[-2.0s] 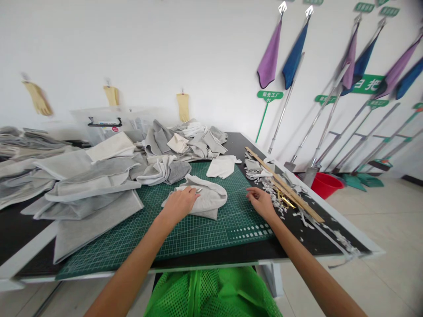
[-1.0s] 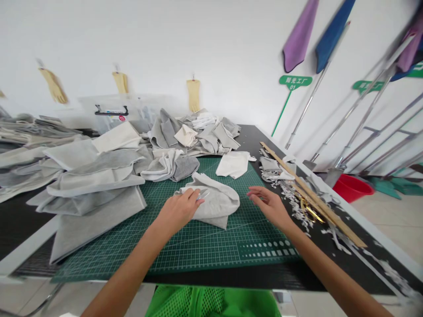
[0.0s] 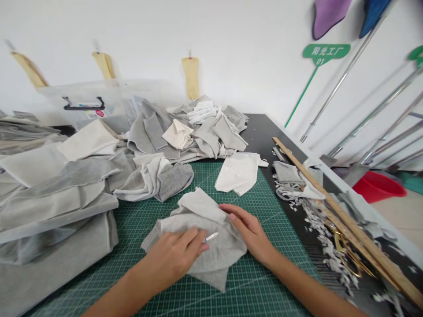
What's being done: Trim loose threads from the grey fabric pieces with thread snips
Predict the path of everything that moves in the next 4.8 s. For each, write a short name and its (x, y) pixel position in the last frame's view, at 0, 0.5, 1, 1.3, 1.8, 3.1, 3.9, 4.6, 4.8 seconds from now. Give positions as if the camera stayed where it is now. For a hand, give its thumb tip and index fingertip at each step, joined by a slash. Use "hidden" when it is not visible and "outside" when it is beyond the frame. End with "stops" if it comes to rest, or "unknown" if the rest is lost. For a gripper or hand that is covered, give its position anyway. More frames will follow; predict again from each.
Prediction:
blue thread snips: (209, 238) (204, 234) (198, 225) (208, 228) (217, 215) (164, 231) (182, 231) (172, 224) (180, 224)
thin light grey fabric piece: (205, 236) (206, 235) (207, 239) (207, 238) (211, 239) (201, 238) (203, 235) (199, 239) (199, 243)
left hand: (206, 246)/(208, 233) (201, 246)/(203, 232) (199, 237)/(198, 220) (210, 241)/(206, 222) (218, 227)/(212, 211) (178, 234)/(180, 222) (182, 244)/(185, 230) (166, 240)/(176, 222) (177, 236)/(186, 223)
right hand: (230, 215)/(222, 207) (231, 213)/(223, 206) (231, 216)/(224, 208) (233, 214)/(225, 207) (238, 208)/(229, 204) stops

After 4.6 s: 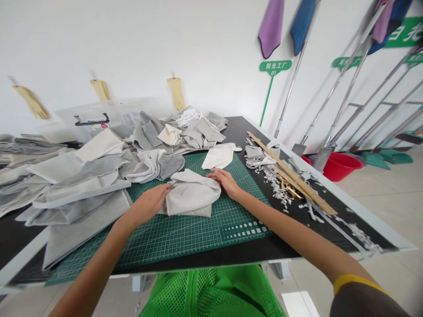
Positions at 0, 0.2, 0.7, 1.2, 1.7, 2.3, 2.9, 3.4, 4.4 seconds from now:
blue thread snips: (171, 185) (176, 180) (182, 190) (181, 192) (181, 194) (186, 195) (199, 178) (172, 181) (192, 177)
left hand: (169, 192)/(174, 187) (175, 183)/(180, 183) (182, 190)/(187, 193) (183, 192)/(188, 196) (186, 198)/(188, 195) (190, 198)/(192, 193) (199, 181)/(198, 178) (175, 186)/(174, 182) (193, 180)/(190, 179)

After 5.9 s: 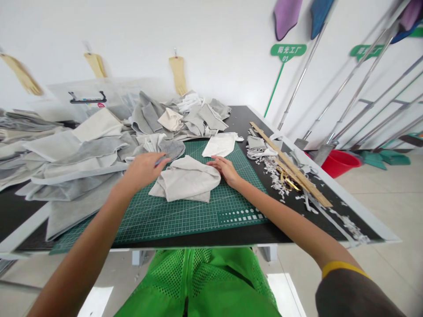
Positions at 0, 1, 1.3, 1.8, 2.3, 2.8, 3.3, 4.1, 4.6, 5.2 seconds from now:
blue thread snips: (163, 159) (149, 164) (157, 167) (167, 174) (167, 174) (167, 175) (167, 175) (168, 175) (167, 175) (164, 177)
thin light grey fabric piece: (188, 180) (188, 185) (190, 152) (29, 124) (55, 166) stops
folded heather grey fabric piece: (145, 145) (145, 145) (145, 145) (145, 145) (145, 145) (145, 145) (141, 151) (145, 151) (134, 118) (179, 157)
left hand: (168, 161)/(167, 156) (154, 164)/(154, 160) (158, 168)/(159, 166) (167, 177)/(167, 176) (167, 176)/(168, 176) stops
right hand: (215, 159)/(211, 157) (186, 186)/(184, 176) (182, 148)/(172, 144) (38, 109)/(42, 108) (154, 123)/(156, 120) (160, 150)/(154, 135) (143, 155)/(147, 135) (151, 159)/(147, 153) (141, 119)/(142, 122) unknown

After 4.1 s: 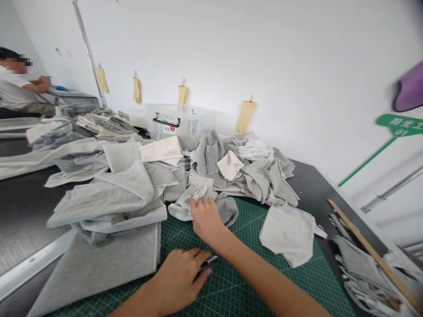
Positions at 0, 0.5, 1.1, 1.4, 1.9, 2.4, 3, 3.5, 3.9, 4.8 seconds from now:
blue thread snips: (208, 262) (207, 261) (204, 267) (205, 268) outside (265, 310) outside outside outside (262, 309)
folded heather grey fabric piece: (192, 199) (202, 167) (238, 249) (264, 307) outside outside outside outside outside outside
left hand: (208, 268)/(214, 258) (208, 268)/(214, 259) (208, 273)/(212, 261) (212, 278)/(215, 261) outside outside/(278, 304) outside/(279, 316) outside outside outside/(270, 301)
right hand: (195, 216)/(193, 204) (211, 175)/(209, 176) unknown

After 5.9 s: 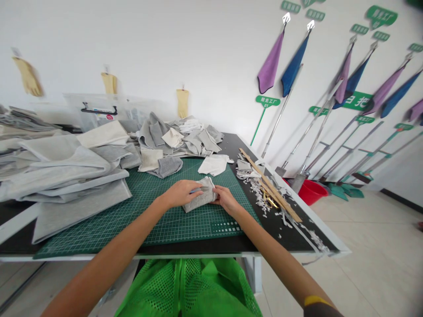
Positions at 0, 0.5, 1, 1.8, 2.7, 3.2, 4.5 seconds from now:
blue thread snips: (199, 189) (193, 186) (197, 190) (197, 186) (196, 186) (197, 188) (189, 186)
left hand: (202, 193)/(204, 188) (197, 188)/(197, 184) (201, 193)/(202, 191) (199, 191)/(200, 186) (199, 191)/(200, 185) (199, 191)/(200, 186) (194, 187)/(194, 184)

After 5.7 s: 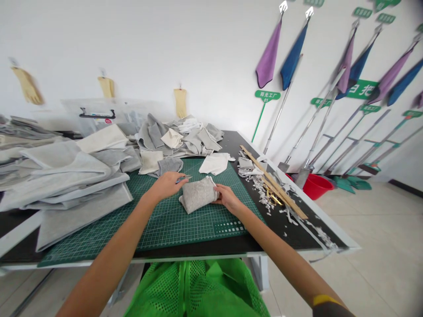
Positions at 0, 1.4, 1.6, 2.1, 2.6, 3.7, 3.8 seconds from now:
folded heather grey fabric piece: (199, 195) (65, 176) (75, 180) stops
dark grey fabric piece: (169, 166) (169, 166) (169, 166) (169, 166) (167, 168) (183, 166) (186, 162)
right hand: (214, 187)/(211, 186) (80, 162)/(86, 161) (112, 160)/(114, 156) (176, 158)/(173, 150) (176, 163)/(171, 163) (192, 164)/(186, 159) (193, 162)/(187, 156)

